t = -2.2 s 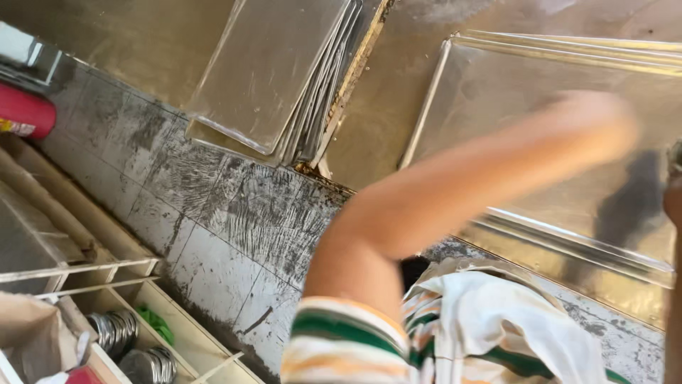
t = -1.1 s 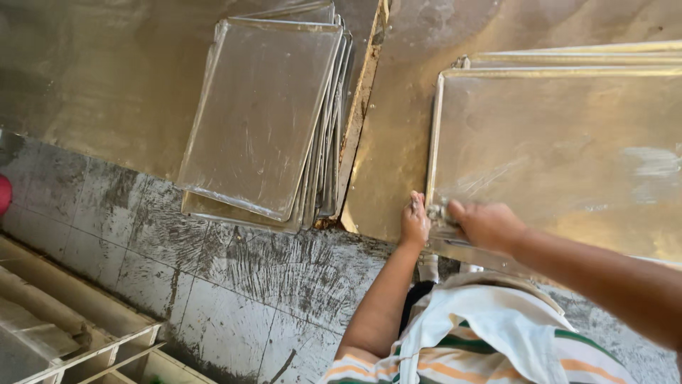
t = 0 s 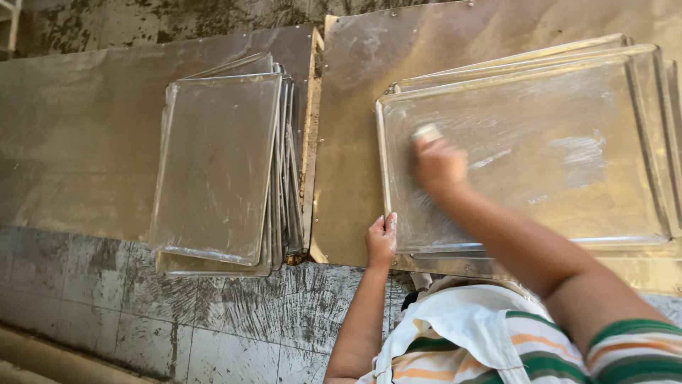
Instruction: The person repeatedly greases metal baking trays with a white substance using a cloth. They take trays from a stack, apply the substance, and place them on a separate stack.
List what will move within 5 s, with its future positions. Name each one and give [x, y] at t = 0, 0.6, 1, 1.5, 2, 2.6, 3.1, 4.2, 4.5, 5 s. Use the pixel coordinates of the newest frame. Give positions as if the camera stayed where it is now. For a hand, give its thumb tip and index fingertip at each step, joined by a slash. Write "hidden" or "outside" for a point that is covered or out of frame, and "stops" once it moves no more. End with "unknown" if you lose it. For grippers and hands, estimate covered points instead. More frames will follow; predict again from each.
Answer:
greasing cloth pad: [427, 138] [628, 58] [434, 165] [517, 177] [558, 189] [597, 259] outside outside [664, 204] [582, 152]
metal baking tray: [522, 157] [521, 150] [513, 156] [520, 165] [510, 168] [497, 169] outside outside outside hidden
metal baking tray: hidden hidden hidden hidden hidden hidden [478, 151] [478, 151] [478, 151] [511, 139]
left hand: [393, 214]/[391, 224] [390, 213]/[390, 222] [384, 214]/[385, 224] [380, 214]/[384, 224] [381, 215]/[383, 228] [375, 225]/[375, 222] [508, 218]/[505, 214] [649, 250]/[626, 205] [642, 249]/[638, 208] [402, 207]/[382, 200]
right hand: [430, 150]/[434, 147] [629, 62]/[645, 59] [451, 170]/[458, 160] [524, 190]/[532, 188] [547, 203]/[576, 203] [613, 249]/[593, 242] outside outside [663, 215]/[673, 202] [587, 167]/[598, 144]

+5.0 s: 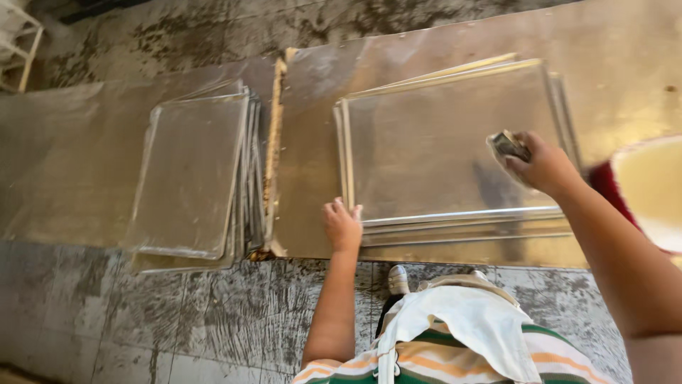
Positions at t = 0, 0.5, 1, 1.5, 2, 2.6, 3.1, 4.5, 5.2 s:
greasing cloth pad: [507, 149] [360, 188] [428, 180] [365, 105] [544, 83] [471, 119] [352, 173] [563, 164] [635, 192]
metal baking tray: [453, 144] [464, 143] [458, 145] [453, 145] [458, 143] [454, 145] [460, 145] [449, 143] [497, 151]
left hand: [360, 204]/[342, 197] [358, 199]/[347, 203] [355, 197]/[344, 198] [352, 197]/[343, 200] [349, 197]/[340, 201] [347, 197]/[337, 200] [348, 199]/[340, 200] [354, 195]/[345, 193] [377, 182]/[364, 192]
right hand: [512, 161]/[520, 143] [376, 193]/[377, 188] [447, 188]/[446, 183] [359, 109]/[374, 93] [533, 92]/[555, 71] [476, 127]/[485, 120] [362, 184]/[368, 179] [550, 176]/[595, 161] [631, 191]/[681, 184]

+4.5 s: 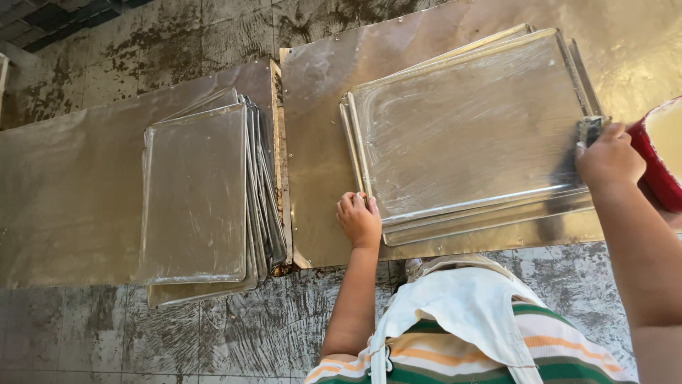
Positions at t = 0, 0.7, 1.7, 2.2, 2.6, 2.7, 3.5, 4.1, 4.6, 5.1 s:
greasing cloth pad: [591, 130] outside outside [626, 154] [620, 117] [619, 111] [608, 112] [362, 110] [544, 36] [404, 102]
metal baking tray: [472, 130] [530, 132] outside outside hidden hidden hidden hidden hidden hidden
metal baking tray: hidden [329, 153] [329, 153] [438, 140] [479, 133] [483, 132] [487, 127] [473, 128] [470, 125] [485, 130]
left hand: [373, 197]/[364, 196] [396, 180]/[383, 192] outside [392, 185]/[377, 184] [378, 192]/[362, 199] [379, 191]/[367, 199] [377, 196]/[378, 201] [376, 189]/[375, 201] [371, 191]/[371, 205] [376, 193]/[375, 204]
right hand: [578, 145]/[627, 123] [680, 154]/outside outside [626, 163]/[643, 142] unknown

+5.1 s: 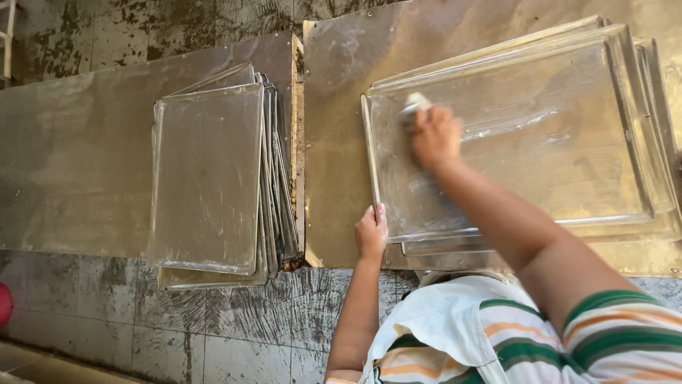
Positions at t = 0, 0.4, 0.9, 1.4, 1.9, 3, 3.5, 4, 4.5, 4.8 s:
greasing cloth pad: [415, 108] [512, 115] [381, 136] [624, 124] [468, 180] [459, 109] [371, 191] [622, 159] [580, 182] [666, 178]
metal baking tray: [501, 144] [496, 147] [500, 145] [496, 156] [501, 147] [495, 155] [477, 157] [452, 154] [466, 170] [514, 153]
left hand: [381, 205]/[379, 215] [381, 206]/[379, 216] [382, 207]/[379, 217] [380, 209]/[379, 221] [378, 207]/[379, 218] [380, 209]/[381, 218] [354, 210]/[361, 208] [355, 202]/[353, 215] [355, 224]/[354, 232] [389, 224]/[386, 235]
right hand: [422, 131]/[424, 112] [515, 130]/[531, 114] [396, 141]/[400, 133] [604, 140]/[641, 123] [470, 195]/[491, 188] [459, 124]/[482, 116] [386, 202]/[398, 195] [600, 170]/[622, 167] [583, 178]/[577, 171] [671, 178]/[666, 165]

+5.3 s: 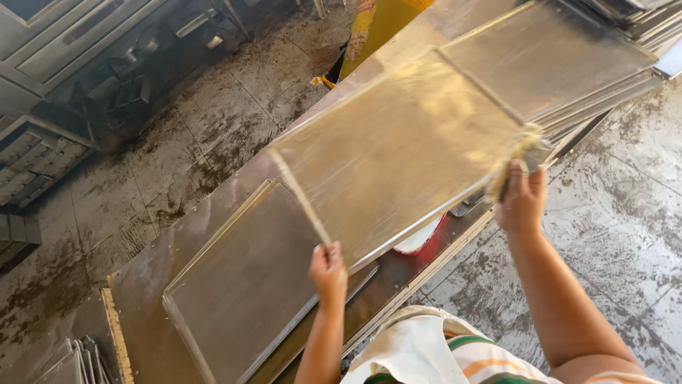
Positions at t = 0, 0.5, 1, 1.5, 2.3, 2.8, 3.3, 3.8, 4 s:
greasing cloth pad: [519, 162] [576, 141] [402, 178] [366, 188] [375, 183] [395, 205] [288, 230] [223, 347] [285, 284]
metal baking tray: [400, 158] [464, 78] [464, 78] [464, 78] [464, 78] [464, 78] hidden hidden hidden
metal baking tray: [250, 288] [250, 288] [250, 288] [250, 288] [250, 288] [250, 288] [248, 279] [243, 277] [241, 278]
red tub of grease: [423, 235] [423, 235] [423, 235] [364, 216] [389, 206] [395, 209] stops
left hand: [334, 245]/[335, 256] [406, 197]/[397, 183] [388, 242]/[360, 232] [391, 238]/[364, 221] [391, 239]/[366, 221] [378, 243]/[355, 224] [234, 360]/[227, 368] [240, 356]/[241, 366] [239, 358]/[242, 368]
right hand: [515, 162]/[519, 155] [564, 144]/[581, 138] [409, 193]/[413, 172] [383, 190]/[368, 184] [377, 192]/[366, 190] [405, 208]/[388, 199] [300, 235]/[296, 225] [240, 352]/[232, 341] [299, 278]/[301, 278]

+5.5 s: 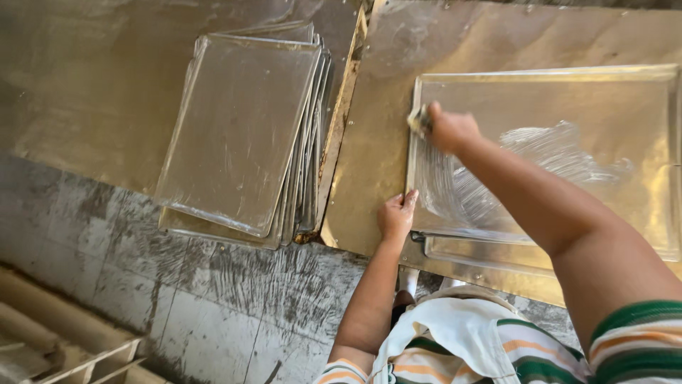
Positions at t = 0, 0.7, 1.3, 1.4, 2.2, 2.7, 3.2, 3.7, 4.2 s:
greasing cloth pad: [421, 121] [613, 110] [571, 130] [635, 122] [466, 98] [593, 127] [631, 169] [403, 195] [655, 222]
metal baking tray: [546, 160] [539, 160] [538, 160] [538, 162] [540, 164] [527, 171] [508, 169] [518, 172] [506, 170]
left hand: [415, 191]/[408, 206] [412, 190]/[405, 205] [414, 190]/[401, 189] [414, 190]/[402, 183] [412, 190]/[406, 190] [408, 194]/[403, 191] [402, 192]/[397, 195] [385, 189]/[392, 190] [390, 191]/[386, 202]
right hand: [424, 129]/[435, 118] [609, 120]/[624, 108] [577, 138]/[585, 131] [629, 132]/[655, 118] [469, 97]/[482, 93] [600, 132]/[604, 131] [632, 178]/[646, 175] [414, 206]/[420, 200] [642, 234]/outside

